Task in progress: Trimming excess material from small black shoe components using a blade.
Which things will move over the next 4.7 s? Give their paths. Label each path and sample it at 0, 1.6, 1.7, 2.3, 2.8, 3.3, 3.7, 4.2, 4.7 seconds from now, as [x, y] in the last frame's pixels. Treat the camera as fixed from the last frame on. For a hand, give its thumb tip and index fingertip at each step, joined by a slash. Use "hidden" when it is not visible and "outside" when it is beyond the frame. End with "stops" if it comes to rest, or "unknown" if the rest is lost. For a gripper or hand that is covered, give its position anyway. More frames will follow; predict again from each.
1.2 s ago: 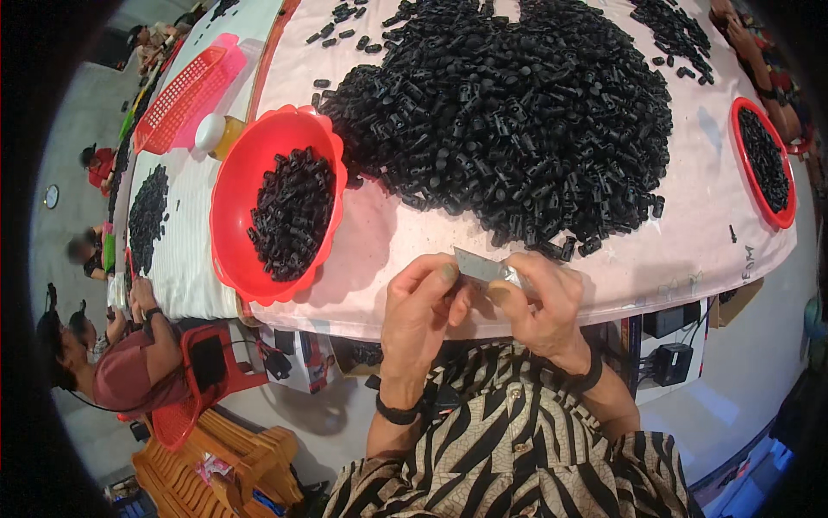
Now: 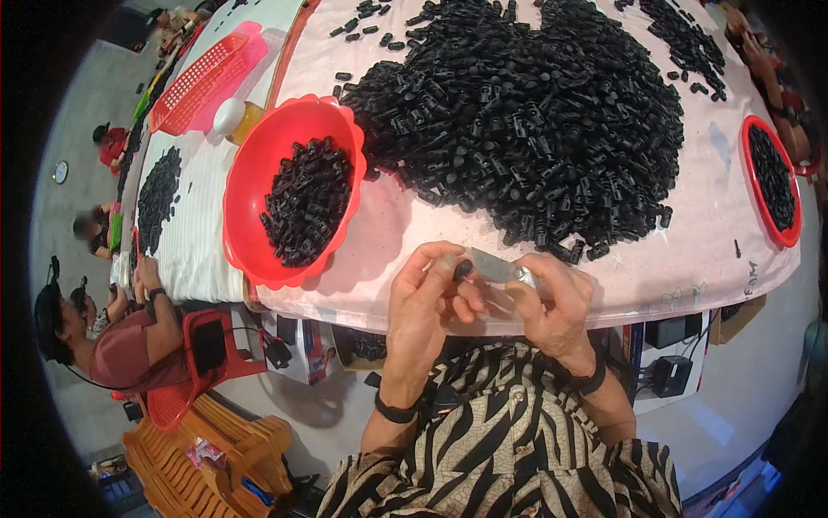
metal trimming blade: [495, 268] [539, 251] [538, 251] [539, 251] [537, 250] [535, 251] [533, 253] stops
small black shoe component: [463, 269] [484, 256] [485, 256] [483, 260] stops
left hand: [444, 257]/[460, 252] [484, 265]/[490, 243] [486, 266]/[490, 242] [473, 258]/[487, 240] [470, 258]/[487, 247] [472, 263]/[485, 244] [467, 257]/[479, 240] [467, 249]/[488, 247] [472, 255]/[492, 241]
right hand: [507, 282]/[523, 264] [546, 266]/[562, 251] [546, 266]/[562, 251] [547, 267]/[560, 253] [544, 267]/[559, 252] [542, 267]/[558, 252] [540, 268]/[558, 253] stops

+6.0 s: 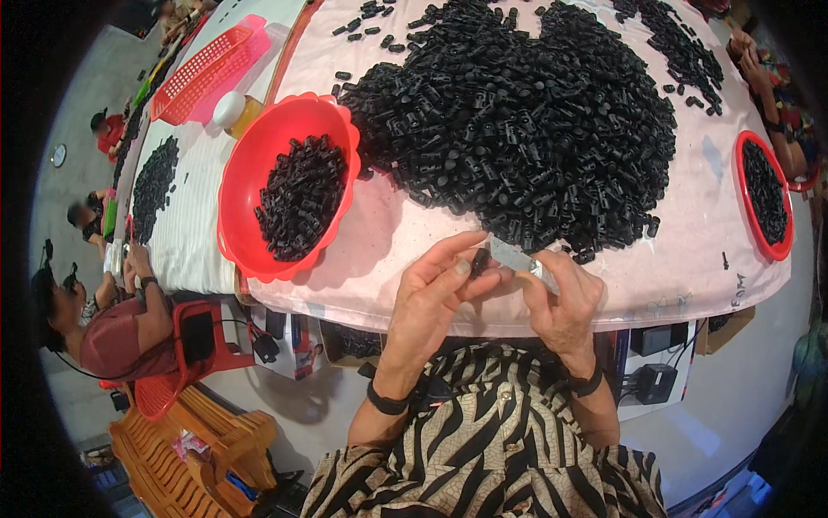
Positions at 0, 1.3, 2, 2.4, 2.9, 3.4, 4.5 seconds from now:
metal trimming blade: [514, 258] [539, 249] [549, 247] [550, 246] [544, 248] [546, 248] [536, 247]
small black shoe component: [479, 263] [460, 259] hidden hidden hidden hidden hidden
small black shoe component: hidden hidden hidden hidden [476, 235] [469, 263] [461, 266]
left hand: [463, 260]/[477, 234] [454, 263]/[459, 244] [352, 222]/[347, 211] [475, 237]/[473, 221] [473, 248]/[476, 218] [458, 269]/[463, 241] [446, 266]/[452, 247]
right hand: [522, 271]/[540, 258] [544, 265]/[560, 253] [555, 260]/[567, 251] [554, 262]/[568, 251] [548, 264]/[564, 252] stops

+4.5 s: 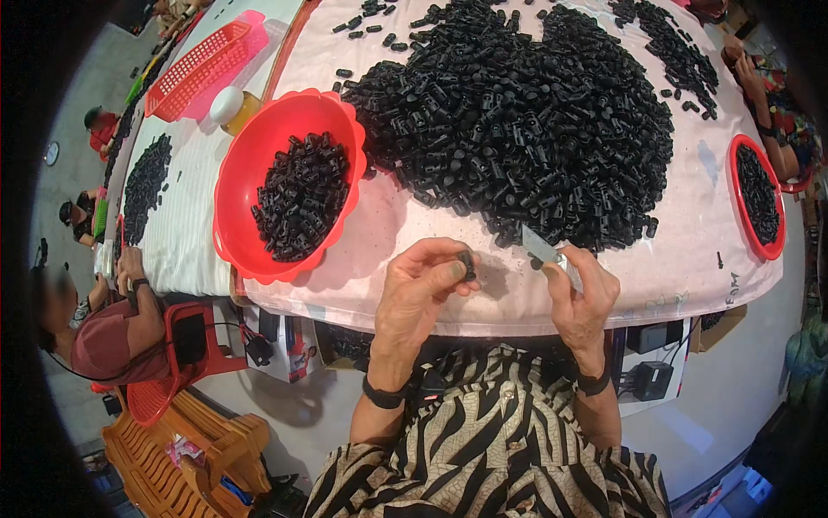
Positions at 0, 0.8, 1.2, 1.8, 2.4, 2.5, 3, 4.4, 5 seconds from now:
metal trimming blade: [541, 247] [541, 248] [538, 248] [537, 249] [537, 249] [536, 250] [483, 275] [486, 270] [476, 273]
right hand: [547, 265]/[562, 253] [545, 265]/[562, 253] [543, 265]/[561, 251] [543, 265]/[561, 253] [541, 265]/[560, 253] [540, 266]/[559, 255] [499, 285]/[511, 260] [499, 283]/[515, 266] [490, 286]/[507, 270]

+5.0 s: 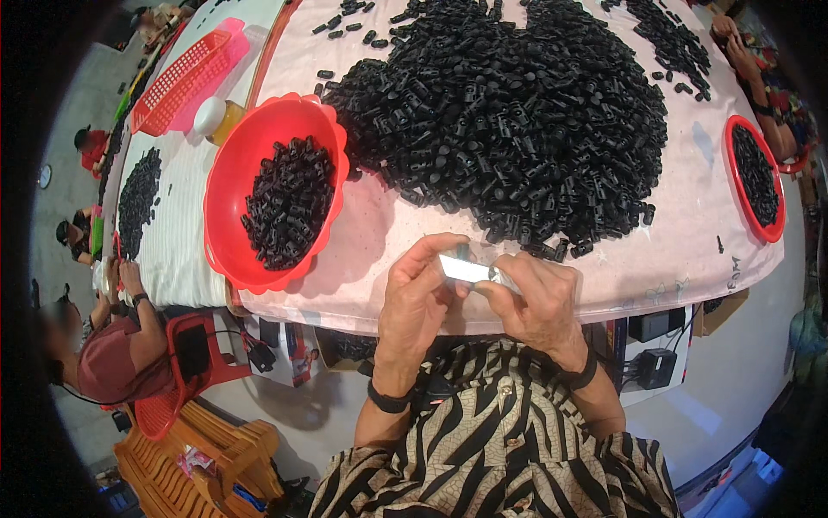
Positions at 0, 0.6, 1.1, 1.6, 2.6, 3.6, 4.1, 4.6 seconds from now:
metal trimming blade: [468, 271] [491, 260] [547, 245] [543, 244] [514, 256] [484, 269] [526, 253] [535, 245]
small black shoe component: [462, 251] [465, 262] [469, 262] [467, 270] [473, 257] [477, 255] [302, 222] hidden
left hand: [446, 258]/[460, 239] [456, 258]/[467, 240] [463, 265]/[471, 243] [456, 255]/[471, 249] [459, 255]/[476, 234] [463, 262]/[476, 246] [298, 235]/[289, 217] [494, 243]/[488, 226]
right hand: [483, 283]/[500, 266] [504, 273]/[515, 255] [550, 264]/[564, 249] [546, 262]/[561, 247] [526, 271]/[539, 256] [495, 284]/[512, 263] [532, 271]/[541, 258] [542, 263]/[548, 253]

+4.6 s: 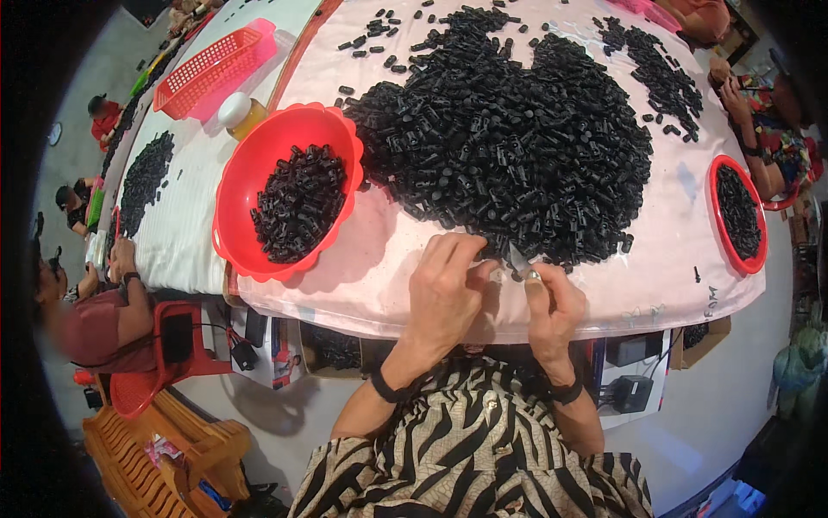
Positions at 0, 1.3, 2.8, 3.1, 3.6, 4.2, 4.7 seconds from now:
metal trimming blade: [520, 263] [511, 268] [504, 269] [503, 270] [518, 265] stops
small black shoe component: hidden [461, 270] [449, 272] [454, 268] [497, 281] [480, 279] [465, 276]
left hand: [483, 259]/[480, 242] [451, 266]/[460, 250] [439, 271]/[444, 251] [447, 276]/[450, 252] [464, 276]/[464, 260] [487, 293]/[501, 278] [462, 281]/[462, 258]
right hand: [526, 279]/[532, 271] [513, 284]/[524, 274] [506, 283]/[519, 273] [506, 283]/[520, 273] [516, 281]/[528, 271] stops

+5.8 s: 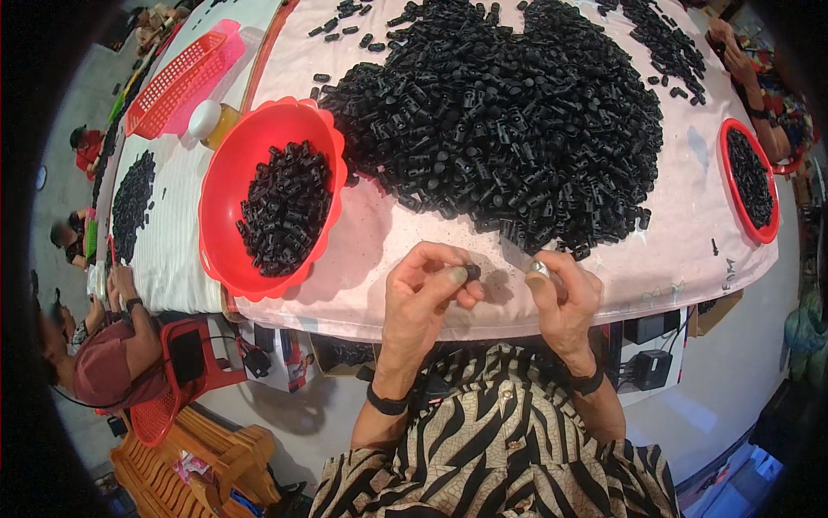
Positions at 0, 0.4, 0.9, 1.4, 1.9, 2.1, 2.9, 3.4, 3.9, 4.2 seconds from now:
metal trimming blade: [520, 258] [518, 257] [516, 259] [487, 279] [477, 282] [475, 283] [478, 280] [472, 284] [475, 274] [503, 266]
left hand: [453, 269]/[460, 257] [459, 264]/[468, 259] [465, 272]/[470, 246] [450, 267]/[468, 249] [449, 266]/[465, 251] [450, 268]/[464, 252] [457, 270]/[476, 265] [453, 263]/[472, 258] [451, 260]/[470, 256] [466, 265]/[480, 255]
right hand: [524, 274]/[537, 260] [522, 276]/[536, 260] [520, 275]/[534, 259] [498, 292]/[516, 272] [484, 298]/[505, 276] [485, 296]/[505, 276] [485, 295]/[506, 273] [483, 299]/[502, 275] [484, 290]/[506, 268] [512, 279]/[524, 260]

